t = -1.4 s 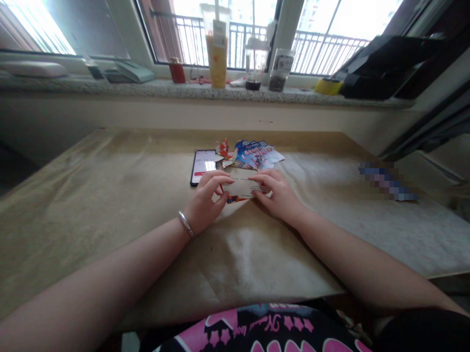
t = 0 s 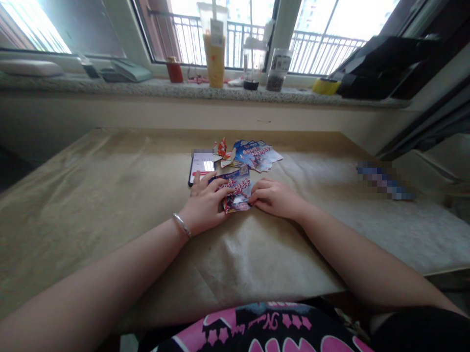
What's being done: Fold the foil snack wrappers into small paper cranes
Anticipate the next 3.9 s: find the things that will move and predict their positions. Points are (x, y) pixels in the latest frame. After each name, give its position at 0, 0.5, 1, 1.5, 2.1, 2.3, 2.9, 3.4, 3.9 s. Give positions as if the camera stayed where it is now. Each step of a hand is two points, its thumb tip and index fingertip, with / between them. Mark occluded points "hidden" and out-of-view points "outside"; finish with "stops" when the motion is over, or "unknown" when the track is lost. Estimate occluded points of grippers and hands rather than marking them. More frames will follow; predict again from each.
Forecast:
left hand: (232, 210)/(235, 193) (236, 218)/(243, 204) (237, 218)/(250, 213) (237, 219)/(246, 218) (237, 218)/(244, 216) (237, 217)/(245, 216) (241, 227)/(252, 213) (240, 227)/(251, 211) (238, 222)/(250, 209)
right hand: (255, 203)/(250, 206) (260, 203)/(253, 205) (260, 204)/(253, 205) (255, 205)/(251, 207) (251, 198)/(250, 199) (252, 196)/(251, 198) (260, 194)/(256, 193) (256, 189)/(253, 189) (257, 184)/(255, 186)

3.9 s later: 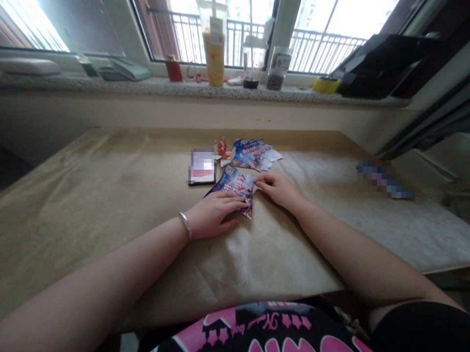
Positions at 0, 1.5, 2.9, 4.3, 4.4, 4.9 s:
right hand: (257, 183)/(254, 185) (254, 191)/(256, 178) (259, 192)/(246, 182) (256, 197)/(260, 196) stops

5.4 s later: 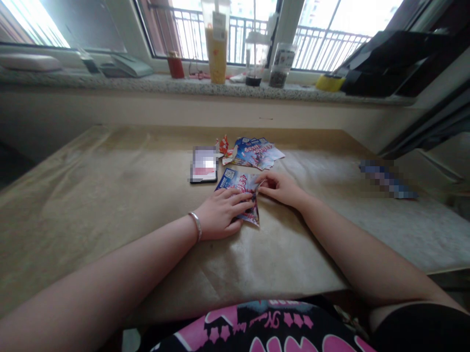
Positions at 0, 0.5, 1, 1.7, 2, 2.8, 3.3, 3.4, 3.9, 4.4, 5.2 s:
left hand: (242, 221)/(255, 207) (242, 221)/(254, 207) (241, 215)/(248, 191) (241, 214)/(240, 171) (241, 213)/(241, 171) (244, 212)/(238, 170) (238, 198)/(230, 169) (236, 197)/(230, 166) (235, 193)/(235, 179) (239, 193)/(238, 183) (241, 199)/(243, 173)
right hand: (258, 191)/(256, 187) (255, 186)/(256, 180) (253, 196)/(252, 190) (248, 199)/(245, 190) (248, 198)/(245, 190) (252, 189)/(255, 184) (254, 189)/(256, 187) (253, 189)/(256, 187) (247, 201)/(245, 191) (248, 201)/(243, 191) (254, 192)/(252, 190)

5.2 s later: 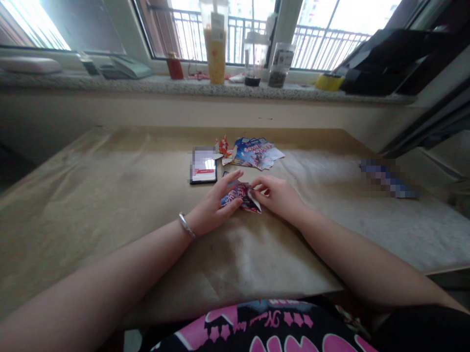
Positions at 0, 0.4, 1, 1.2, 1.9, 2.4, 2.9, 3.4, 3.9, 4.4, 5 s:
left hand: (240, 200)/(242, 173) (247, 220)/(256, 207) (247, 218)/(248, 201) (242, 210)/(245, 202) (239, 209)/(240, 207) (239, 207)/(236, 208) (243, 214)/(246, 205) (242, 211)/(242, 200) (244, 207)/(237, 168) (240, 200)/(241, 169) (240, 196)/(240, 178)

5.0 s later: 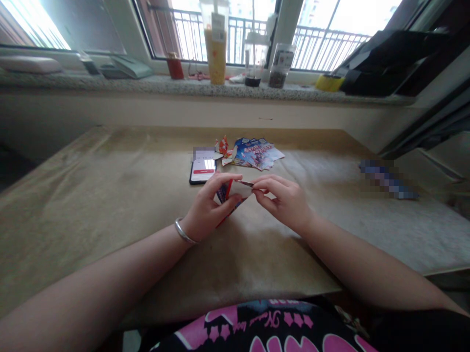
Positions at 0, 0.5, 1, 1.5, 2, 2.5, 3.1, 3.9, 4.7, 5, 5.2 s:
blue and orange snack wrapper: (234, 191) (233, 190) (233, 189) (236, 189) (234, 189) (233, 188) (236, 191) (238, 185) (241, 180) stops
left hand: (240, 196)/(241, 179) (239, 195)/(238, 181) (238, 195)/(239, 174) (239, 197)/(243, 168) (235, 192)/(238, 171) (235, 190)/(236, 176) (244, 196)/(243, 191) (239, 191)/(237, 189) (242, 196)/(242, 194) (239, 195)/(238, 194) (241, 196)/(237, 195)
right hand: (259, 192)/(253, 194) (250, 191)/(253, 186) (251, 191)/(247, 185) (250, 193)/(239, 184) (243, 194)/(243, 186) (243, 195)/(244, 189) (246, 195)/(247, 194) (248, 195)/(250, 188) (251, 193)/(248, 191) (251, 192)/(251, 190) (251, 193)/(250, 194)

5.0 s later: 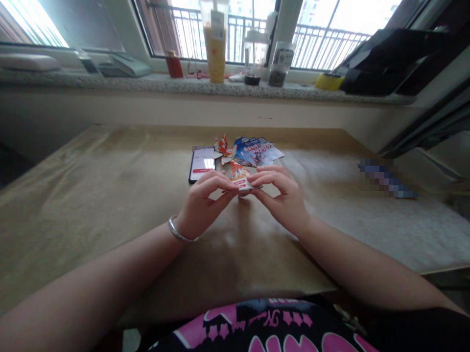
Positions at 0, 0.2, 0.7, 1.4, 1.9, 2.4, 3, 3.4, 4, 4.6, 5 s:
blue and orange snack wrapper: (239, 179) (239, 180) (240, 179) (243, 180) (242, 179) (244, 181) (246, 183) (245, 182) (246, 187) stops
left hand: (238, 194)/(236, 192) (240, 195)/(236, 194) (240, 195)/(240, 194) (242, 195)/(240, 196) (243, 199)/(236, 201) (241, 198)/(238, 199) (240, 198)/(237, 201) (240, 197)/(236, 200) (240, 197)/(235, 202) (238, 195)/(232, 201) (236, 192)/(231, 199)
right hand: (250, 191)/(250, 189) (249, 192)/(249, 193) (252, 192)/(251, 194) (250, 197)/(248, 198) (250, 198)/(247, 199) (249, 197)/(244, 199) (248, 196)/(245, 197) (248, 195)/(244, 198) (248, 195)/(246, 197) (252, 192)/(249, 193) (255, 186)/(251, 187)

